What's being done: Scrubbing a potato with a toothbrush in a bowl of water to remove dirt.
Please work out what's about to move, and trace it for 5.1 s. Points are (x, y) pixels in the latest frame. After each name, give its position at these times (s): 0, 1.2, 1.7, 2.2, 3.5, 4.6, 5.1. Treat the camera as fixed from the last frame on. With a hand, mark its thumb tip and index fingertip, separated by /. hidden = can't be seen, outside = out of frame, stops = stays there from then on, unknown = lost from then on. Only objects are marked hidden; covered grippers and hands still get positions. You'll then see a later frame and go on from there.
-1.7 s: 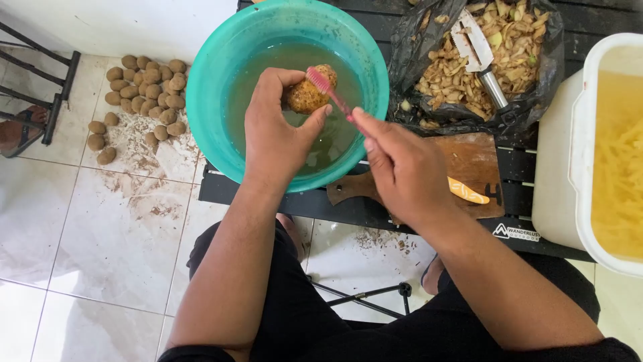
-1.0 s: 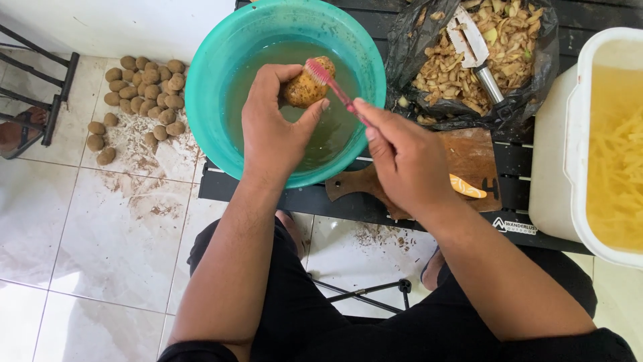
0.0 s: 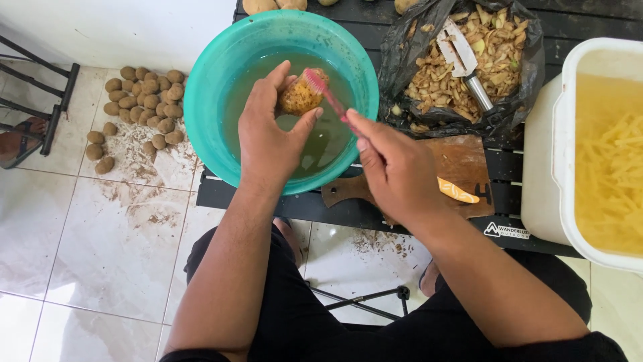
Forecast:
yellow-brown speckled potato: (302, 93) (306, 91) (304, 90) (301, 90) (302, 91) (265, 88) (269, 87)
pink toothbrush: (343, 114) (331, 121) (331, 119) (341, 110) (350, 103) (348, 121) (340, 110)
left hand: (318, 112)/(286, 63) (317, 116)/(288, 59) (317, 110)/(290, 64) (317, 107)/(289, 75) (317, 106)/(284, 81) (277, 109)/(263, 74) (278, 101)/(270, 72)
right hand: (360, 143)/(351, 113) (351, 148)/(339, 120) (349, 148)/(340, 119) (363, 133)/(344, 106) (368, 122)/(350, 92) (358, 130)/(348, 118) (357, 126)/(346, 107)

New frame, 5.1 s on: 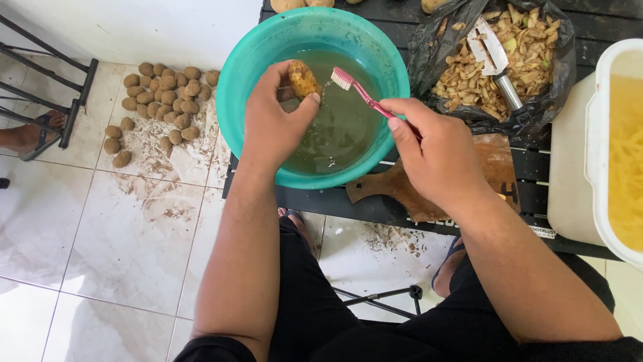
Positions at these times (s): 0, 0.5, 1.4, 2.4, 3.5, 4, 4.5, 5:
yellow-brown speckled potato: (303, 81) (332, 99) (333, 97) (317, 99) (317, 98) (311, 94) (299, 76) (281, 80)
pink toothbrush: (375, 105) (368, 108) (378, 101) (355, 118) (352, 121) (344, 131) (386, 110) (345, 118)
left hand: (312, 95)/(304, 67) (335, 101)/(333, 76) (326, 103)/(337, 73) (299, 92)/(322, 78) (299, 87)/(319, 77) (293, 86)/(314, 75) (294, 74)/(283, 48) (290, 93)/(273, 58)
right hand: (393, 120)/(380, 102) (386, 126)/(371, 103) (397, 116)/(379, 95) (377, 134)/(359, 114) (374, 138)/(359, 117) (368, 145)/(349, 125) (402, 121)/(395, 114) (356, 122)/(354, 123)

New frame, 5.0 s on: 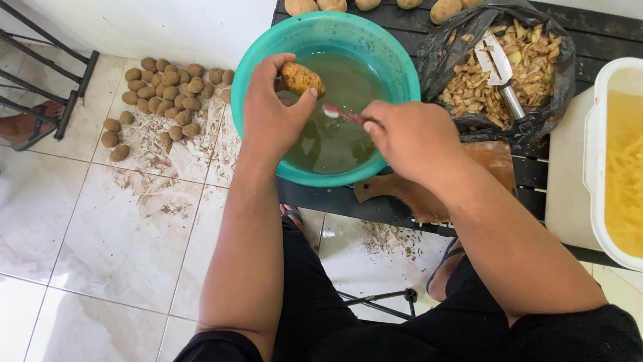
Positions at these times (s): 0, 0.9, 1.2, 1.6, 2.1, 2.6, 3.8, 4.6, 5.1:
yellow-brown speckled potato: (301, 79) (358, 87) (357, 86) (357, 86) (356, 86) (353, 85) (350, 80) (308, 72) (306, 61)
pink toothbrush: (360, 120) (389, 114) (390, 117) (409, 104) (398, 108) (391, 113) (394, 104) (393, 125) (378, 107)
left hand: (309, 92)/(294, 58) (368, 108)/(348, 77) (366, 108)/(347, 75) (366, 107)/(345, 77) (366, 106)/(343, 77) (364, 105)/(340, 77) (359, 100)/(333, 72) (277, 49)/(299, 78) (287, 58)/(294, 78)
right hand: (371, 123)/(368, 125) (408, 141)/(393, 113) (408, 141)/(394, 110) (423, 127)/(410, 96) (418, 130)/(403, 101) (406, 137)/(390, 105) (414, 124)/(397, 93) (405, 136)/(398, 126) (393, 119)/(379, 109)

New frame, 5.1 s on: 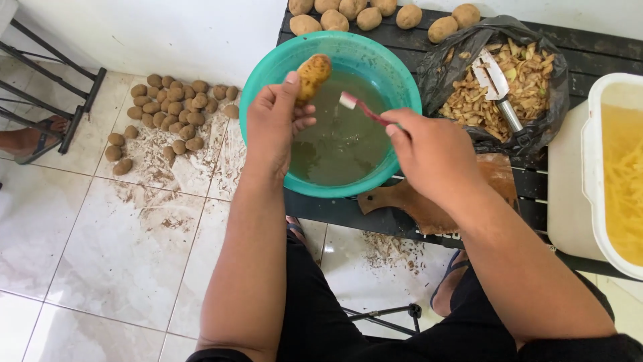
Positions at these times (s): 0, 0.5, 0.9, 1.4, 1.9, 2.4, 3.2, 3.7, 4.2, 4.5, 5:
yellow-brown speckled potato: (311, 77) (356, 98) (363, 99) (359, 98) (358, 97) (359, 98) (358, 99) (358, 99) (357, 97) stops
pink toothbrush: (381, 121) (401, 112) (410, 112) (405, 116) (397, 122) (399, 122) (401, 118) (406, 115) (395, 124) (395, 125) (385, 131)
left hand: (293, 74)/(299, 93) (348, 95)/(348, 97) (356, 102)/(353, 93) (355, 104)/(349, 92) (355, 103)/(347, 89) (355, 103)/(347, 92) (354, 104)/(346, 92) stops
right hand: (395, 132)/(381, 123) (420, 140)/(404, 113) (429, 136)/(413, 109) (425, 139)/(408, 112) (417, 146)/(399, 120) (417, 147)/(400, 119) (421, 143)/(405, 115) (427, 139)/(411, 111) (416, 152)/(401, 125) (415, 150)/(399, 123) (404, 154)/(388, 130)

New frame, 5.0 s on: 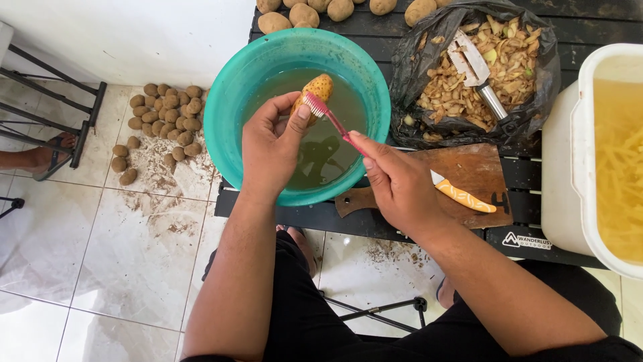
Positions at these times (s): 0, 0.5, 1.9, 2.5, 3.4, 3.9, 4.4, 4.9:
yellow-brown speckled potato: (312, 98) (312, 100) (311, 99) (313, 99) (313, 102) (290, 86) (272, 90) (310, 104)
pink toothbrush: (345, 135) (343, 138) (345, 136) (349, 134) (359, 122) (360, 120) (342, 147) (352, 119)
left hand: (308, 106)/(302, 94) (306, 107)/(300, 94) (304, 107)/(299, 92) (304, 107)/(301, 93) (306, 106)/(305, 95) (283, 95)/(277, 83) (280, 106)/(262, 78) (322, 117)/(301, 94)
right hand: (367, 158)/(348, 133) (365, 160)/(345, 133) (366, 160)/(348, 133) (369, 155)/(350, 127) (381, 149)/(364, 120) (385, 141)/(372, 123) (345, 146)/(356, 157) (372, 140)/(353, 112)

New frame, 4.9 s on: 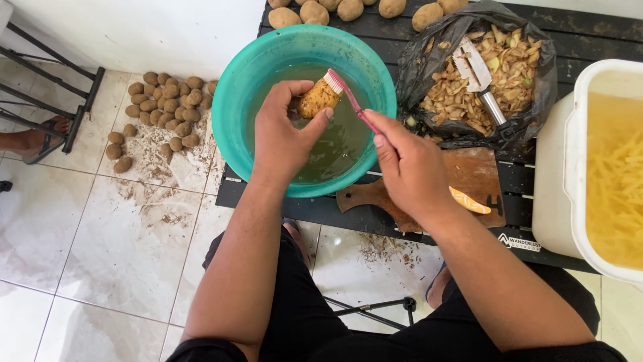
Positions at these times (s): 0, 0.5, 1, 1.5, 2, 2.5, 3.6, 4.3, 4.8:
yellow-brown speckled potato: (318, 98) (322, 99) (322, 101) (326, 101) (333, 97) (330, 96) (333, 97) (321, 91) (317, 89)
pink toothbrush: (361, 113) (360, 125) (354, 136) (359, 132) (381, 113) (377, 116) (382, 116) (405, 100) (402, 101)
left hand: (329, 111)/(310, 86) (335, 114)/(314, 85) (327, 118)/(320, 78) (330, 121)/(320, 84) (339, 115)/(323, 86) (339, 115)/(322, 85) (343, 118)/(323, 88) (332, 110)/(306, 84) (329, 106)/(302, 85)
right hand: (379, 134)/(362, 107) (387, 150)/(367, 126) (377, 162)/(359, 135) (380, 157)/(361, 131) (404, 138)/(388, 111) (400, 142)/(383, 115) (404, 142)/(389, 114) (429, 135)/(416, 104) (428, 134)/(417, 116)

